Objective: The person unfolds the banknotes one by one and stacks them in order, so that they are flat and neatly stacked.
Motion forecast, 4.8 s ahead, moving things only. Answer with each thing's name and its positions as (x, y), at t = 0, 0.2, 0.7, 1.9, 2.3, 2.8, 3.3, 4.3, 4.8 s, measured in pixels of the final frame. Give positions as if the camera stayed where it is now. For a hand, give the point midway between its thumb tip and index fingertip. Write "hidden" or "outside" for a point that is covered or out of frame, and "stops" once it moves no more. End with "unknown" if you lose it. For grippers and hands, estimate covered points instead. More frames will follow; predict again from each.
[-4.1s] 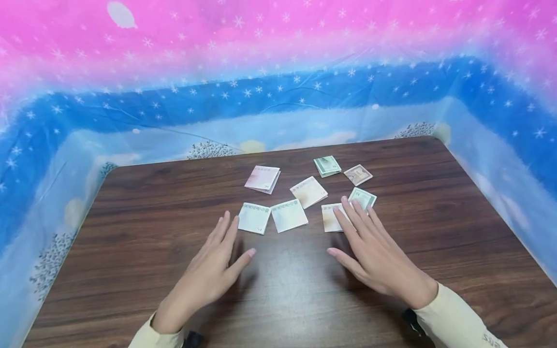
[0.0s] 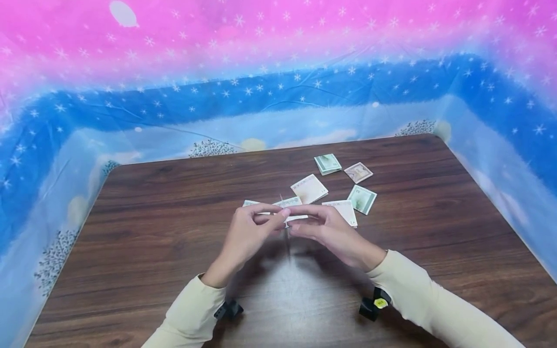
pink 100 banknote: (284, 211) (287, 229) (292, 240) (298, 248) (300, 260) (300, 263) (303, 267) stops
green 50 banknote: (290, 203) (290, 203) (290, 203) (290, 203) (290, 203) (290, 203) (290, 203) (295, 215) (297, 218)
left hand: (283, 209) (285, 219) (286, 230) (265, 238) (269, 248) (268, 251) (282, 232) (294, 230) (295, 231)
right hand: (282, 217) (283, 226) (286, 236) (318, 236) (320, 247) (319, 247) (308, 219) (304, 209) (304, 209)

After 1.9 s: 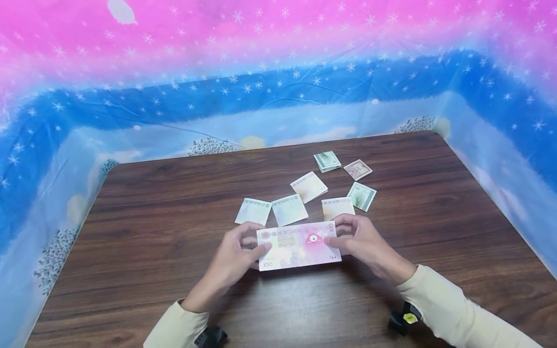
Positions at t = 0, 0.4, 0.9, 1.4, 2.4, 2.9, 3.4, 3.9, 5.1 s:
pink 100 banknote: (298, 246) (300, 257) (300, 260) (303, 264) stops
left hand: (265, 236) (269, 246) (269, 249) (282, 229) (294, 227) (295, 228) (295, 216) (294, 208) (286, 218)
right hand: (318, 233) (320, 244) (319, 244) (308, 217) (304, 207) (304, 207) (300, 206) (293, 206) (290, 212)

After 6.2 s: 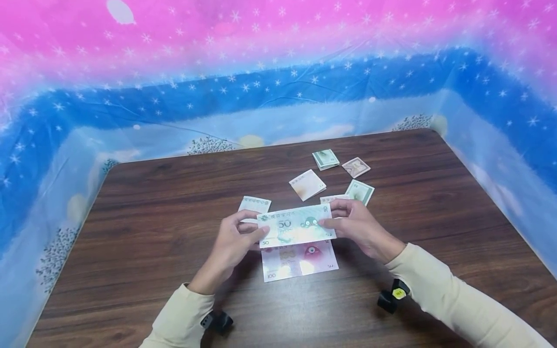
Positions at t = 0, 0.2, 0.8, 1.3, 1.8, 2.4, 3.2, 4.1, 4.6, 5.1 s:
green 50 banknote: (296, 225) (296, 233) (299, 256) stops
green 50 banknote: (254, 205) (254, 205) (254, 205) (254, 205) (255, 210) (258, 210) (266, 209) (277, 204) (277, 207) (284, 209)
left hand: (261, 223) (261, 229) (265, 248) (266, 243) (250, 219) (259, 221) (272, 216) (272, 199) (274, 203) (273, 207)
right hand: (313, 216) (317, 223) (318, 243) (318, 238) (298, 224) (279, 210) (278, 204) (275, 201) (273, 206) (283, 206)

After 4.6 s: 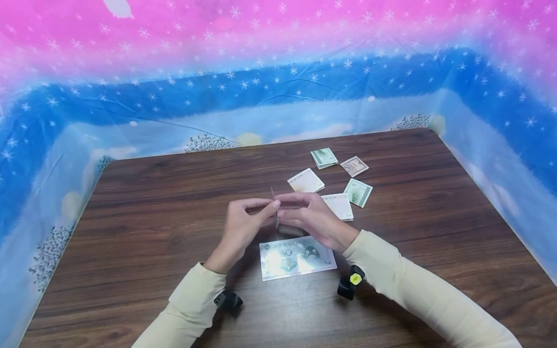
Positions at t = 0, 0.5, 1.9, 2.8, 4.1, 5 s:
green 50 banknote: (276, 206) (283, 208) (297, 241) (298, 256) stops
tan 20 banknote: (305, 181) (305, 181) (305, 181) (305, 181) (297, 183) (292, 187)
left hand: (273, 202) (272, 206) (261, 237) (265, 245) (292, 200) (286, 194)
right hand: (272, 204) (282, 205) (314, 228) (315, 236) (305, 184) (294, 185)

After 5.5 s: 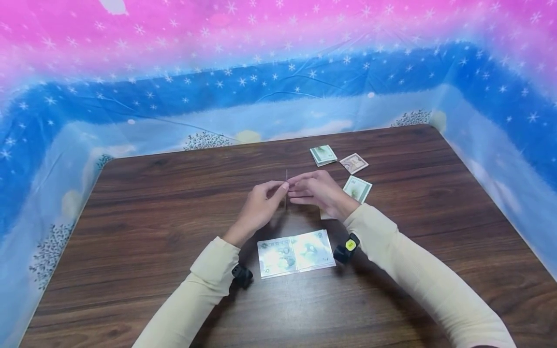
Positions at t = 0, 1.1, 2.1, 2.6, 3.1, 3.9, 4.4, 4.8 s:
tan 20 banknote: (286, 188) (281, 209) (294, 234) (294, 253) stops
tan 20 banknote: (326, 215) (326, 215) (326, 215) (326, 215) (334, 205) (319, 203) (303, 202) (298, 202)
left hand: (282, 183) (274, 203) (263, 228) (264, 242) (269, 227) (305, 215) (301, 216) (297, 202)
right hand: (286, 185) (282, 203) (313, 222) (312, 238) (333, 210) (327, 202) (316, 197) (305, 195)

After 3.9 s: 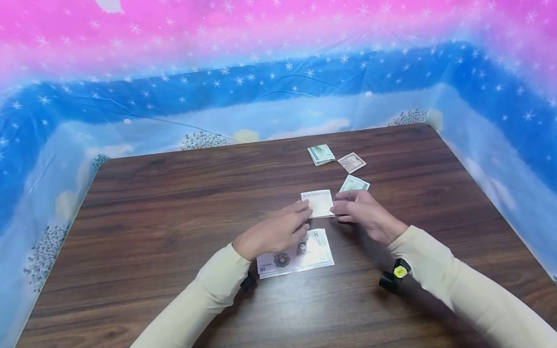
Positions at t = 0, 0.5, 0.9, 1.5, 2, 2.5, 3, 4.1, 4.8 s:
tan 20 banknote: (318, 203) (301, 202) (297, 201) (290, 201) (282, 204) (286, 207) (290, 213) (291, 246) (292, 251)
left hand: (304, 215) (299, 216) (295, 201) (289, 194) (283, 197) (282, 200) (265, 206) (259, 240) (260, 242)
right hand: (325, 201) (314, 196) (303, 195) (292, 194) (284, 199) (284, 196) (301, 202) (308, 232) (309, 233)

